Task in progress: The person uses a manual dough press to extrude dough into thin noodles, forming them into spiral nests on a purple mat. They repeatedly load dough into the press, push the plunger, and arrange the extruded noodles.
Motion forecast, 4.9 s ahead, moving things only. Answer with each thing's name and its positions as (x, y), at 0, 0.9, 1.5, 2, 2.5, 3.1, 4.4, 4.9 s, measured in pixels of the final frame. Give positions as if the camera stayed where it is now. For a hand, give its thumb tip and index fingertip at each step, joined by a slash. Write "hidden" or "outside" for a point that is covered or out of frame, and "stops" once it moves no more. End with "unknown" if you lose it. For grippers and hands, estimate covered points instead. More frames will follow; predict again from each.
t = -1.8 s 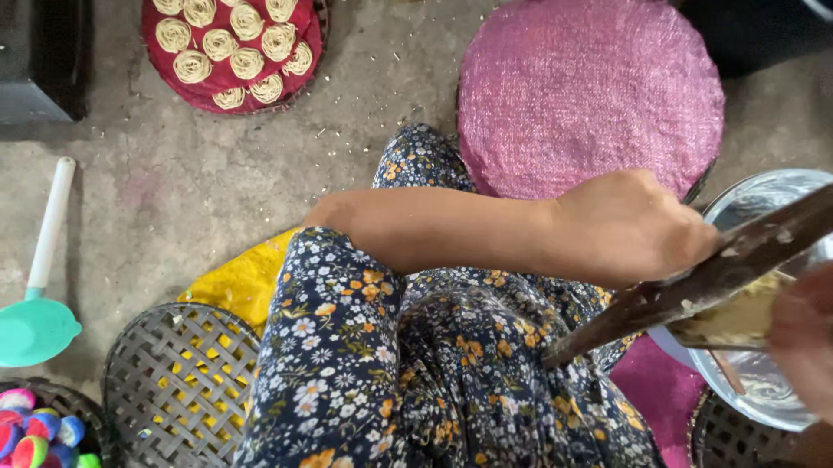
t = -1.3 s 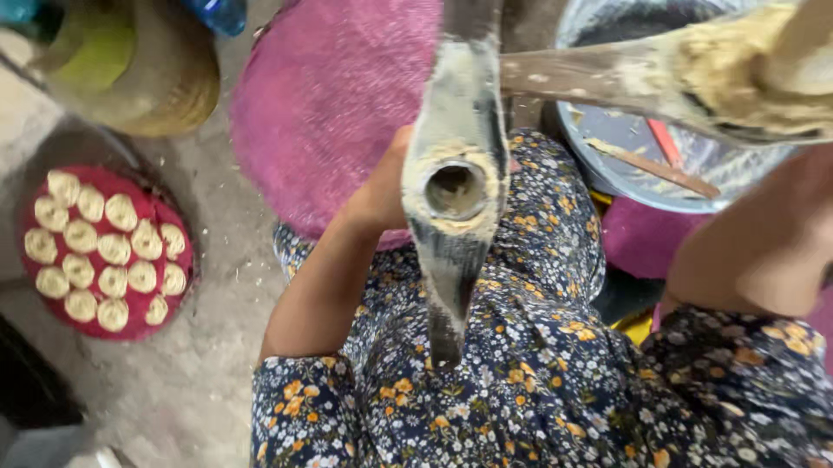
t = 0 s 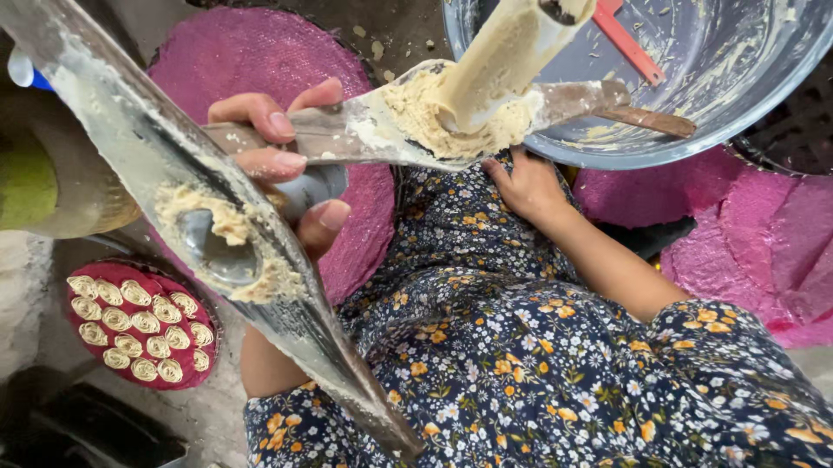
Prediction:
wooden press handle with metal barrel: (224, 244) (307, 226) (296, 225) (284, 230) (303, 227) (316, 212) (430, 142) (376, 76)
wooden press handle with plunger: (456, 114) (405, 130) (411, 112) (401, 103) (406, 104) (406, 104) (414, 203) (462, 136)
flat wooden scraper stick: (638, 118) (618, 110) (608, 125) (603, 94) (606, 91) (543, 113) outside outside
lump of beige dough: hidden (514, 91) (514, 91) (514, 91) (514, 91) (515, 96) (391, 172) (289, 169)
left hand: (348, 202)/(296, 161) (388, 178)/(356, 142) (382, 187)/(358, 141) (372, 181)/(342, 135) (383, 184)/(359, 143) (387, 157)/(358, 125) (424, 151)/(408, 88) (386, 99)/(375, 84)
right hand: (489, 162)/(514, 132) (526, 103)/(539, 71) (598, 137)/(613, 135) (603, 115)/(612, 97) (617, 102)/(621, 98) (535, 112)/(542, 118) outside outside

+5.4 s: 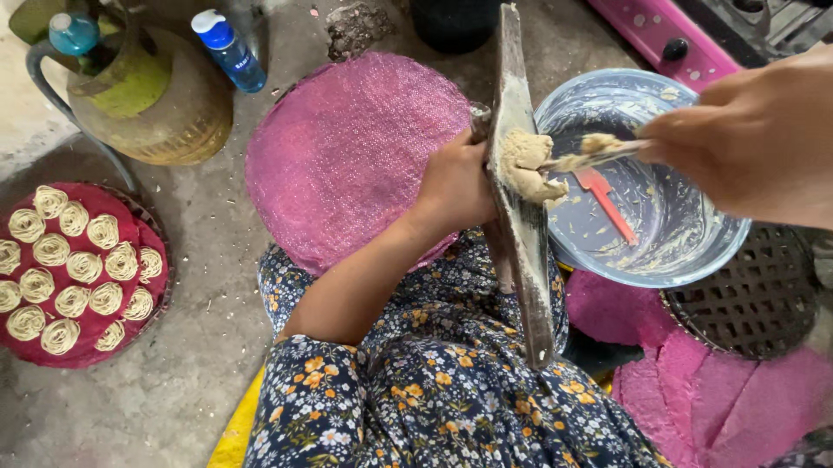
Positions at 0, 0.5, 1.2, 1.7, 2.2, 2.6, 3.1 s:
wooden press handle with metal barrel: (517, 169) (458, 141) (514, 150) (511, 148) (385, 114) (257, 122) (341, 209)
wooden press handle with plunger: (495, 241) (508, 211) (566, 188) (557, 196) (487, 187) (432, 179) (508, 168)
flat wooden scraper stick: (612, 152) (652, 89) (622, 147) (602, 137) (660, 139) (621, 220) (625, 235)
lump of beige dough: (528, 166) (459, 120) (516, 137) (512, 137) (382, 107) (242, 115) (316, 211)
left hand: (513, 182)/(509, 143) (480, 167)/(479, 135) (521, 166)/(511, 136) (510, 161)/(498, 145) (436, 129)/(431, 106) (326, 140)/(318, 97) (376, 226)/(369, 129)
right hand: (680, 164)/(647, 145) (679, 107)/(682, 109) (636, 177)/(657, 166) (608, 165)/(623, 148) (679, 162)/(693, 154) (575, 212)/(579, 199) (553, 179)/(474, 172)

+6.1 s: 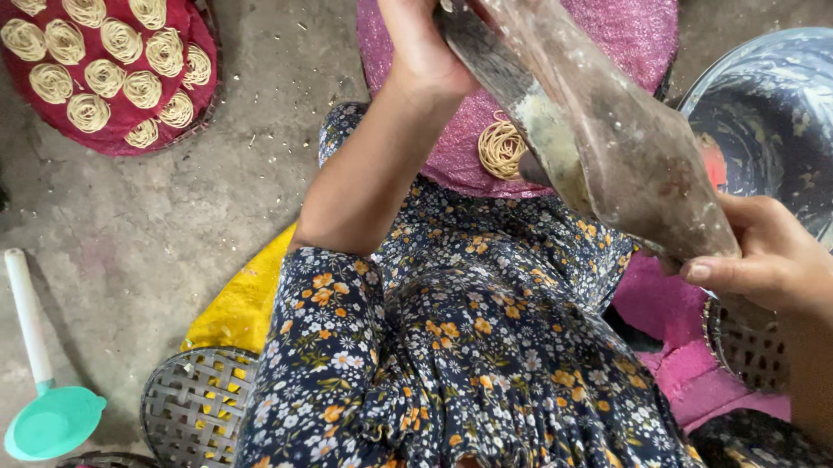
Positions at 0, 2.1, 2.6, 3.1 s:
wooden press handle with metal barrel: (544, 137) (476, 55) (444, 54) (469, 88)
wooden press handle with plunger: (631, 149) (530, 27) (513, 47) (533, 93)
right hand: (694, 273)/(667, 229) (617, 109)/(608, 126) (599, 131)/(598, 101) (619, 171)/(612, 135)

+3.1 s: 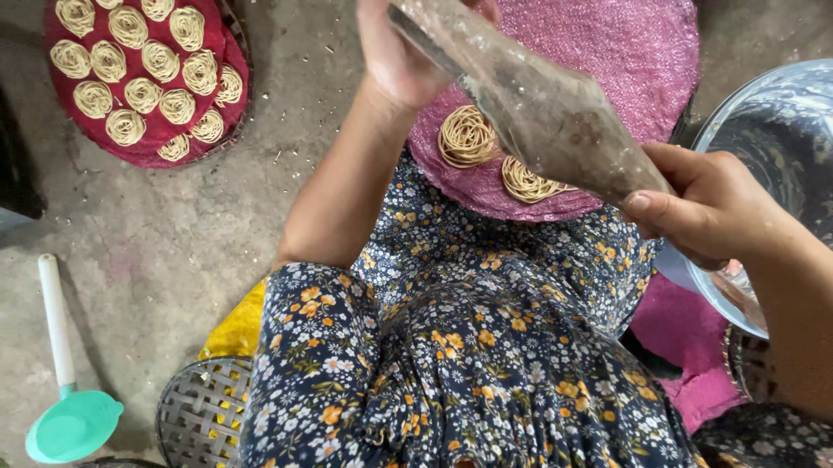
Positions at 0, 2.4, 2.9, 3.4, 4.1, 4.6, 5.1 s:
wooden press handle with metal barrel: (492, 117) (495, 36) (434, 65) (475, 65) (514, 29) (509, 27) (313, 145)
wooden press handle with plunger: (553, 124) (555, 9) (483, 41) (536, 49) (575, 6) (573, 4) (276, 148)
right hand: (635, 199)/(628, 164) (628, 68)/(632, 46) (564, 96)/(568, 76) (600, 114)/(601, 96) (627, 85)/(618, 72) (618, 85)/(601, 75) (512, 105)/(510, 90)

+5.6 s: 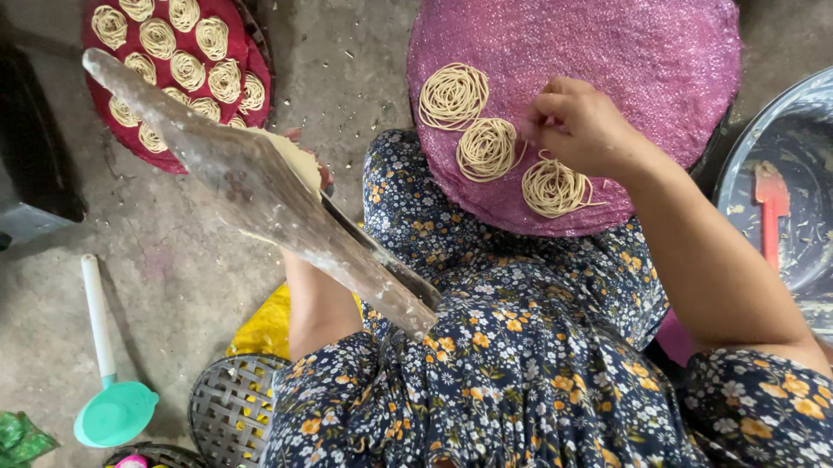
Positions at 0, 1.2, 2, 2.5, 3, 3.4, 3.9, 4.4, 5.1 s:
wooden press handle with metal barrel: (297, 175) (303, 172) (301, 177) (291, 182) (299, 178) (299, 178) (383, 128) (703, 223) (741, 224)
wooden press handle with plunger: (250, 185) (260, 181) (254, 183) (247, 188) (253, 188) (254, 184) (411, 117) outside (795, 289)
left hand: (321, 139)/(298, 123) (333, 142)/(310, 126) (334, 145)/(310, 129) (334, 146)/(310, 129) (340, 141)/(315, 124) (342, 143)/(317, 127) (451, 139)/(425, 106) (676, 190)/(676, 184) (714, 209)/(726, 196)
right hand: (543, 134)/(532, 129) (532, 148)/(546, 132) (520, 137)/(527, 136) (588, 206)/(596, 182) (572, 191)/(581, 180) (573, 191)/(575, 176) (629, 143)/(657, 94) (809, 166)/outside outside

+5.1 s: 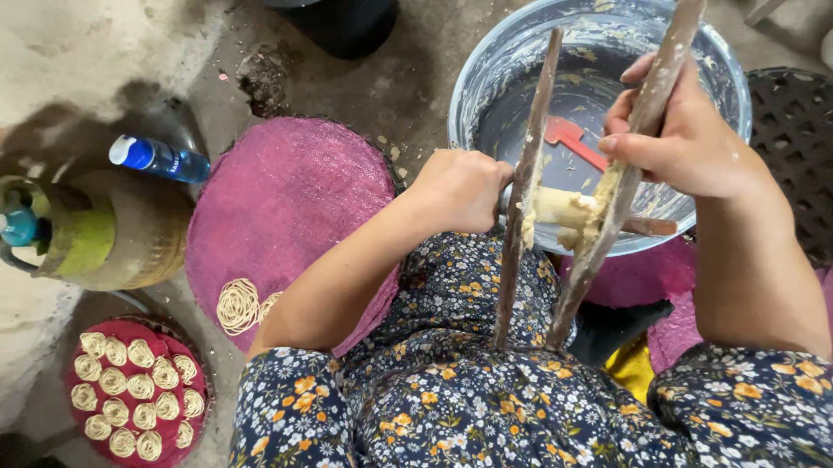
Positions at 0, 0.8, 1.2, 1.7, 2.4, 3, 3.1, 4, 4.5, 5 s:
wooden press handle with metal barrel: (523, 198) (423, 205) (375, 191) (330, 235) (341, 235) (346, 244) (345, 238) (438, 190) (405, 158) (433, 175)
wooden press handle with plunger: (607, 211) (677, 151) (530, 146) (440, 180) (427, 190) (430, 188) (423, 192) (423, 237) (417, 223) (436, 234)
flat wooden scraper stick: (640, 226) (640, 226) (635, 213) (624, 237) (561, 212) (552, 200) (558, 196) (461, 165) (521, 89) (460, 165)
lump of beige dough: hidden (537, 188) (537, 188) (537, 188) (523, 183) (516, 175) (514, 172) (345, 236) (365, 165) (336, 239)
left hand: (493, 206)/(495, 188) (464, 205)/(461, 154) (457, 191)/(436, 158) (395, 198)/(377, 165) (383, 212)/(366, 174) (391, 211)/(372, 171) (383, 213)/(364, 172) (437, 195)/(420, 149) (403, 173)/(390, 145) (433, 189)/(411, 150)
right hand: (621, 145)/(644, 77) (785, 150)/(777, 148) (576, 195)/(585, 168) (602, 229)/(625, 233) (551, 207)/(568, 209) (549, 204)/(563, 202) (562, 203)/(574, 201) (514, 159)/(480, 127) (594, 123)/(570, 82) (508, 165)/(528, 135)

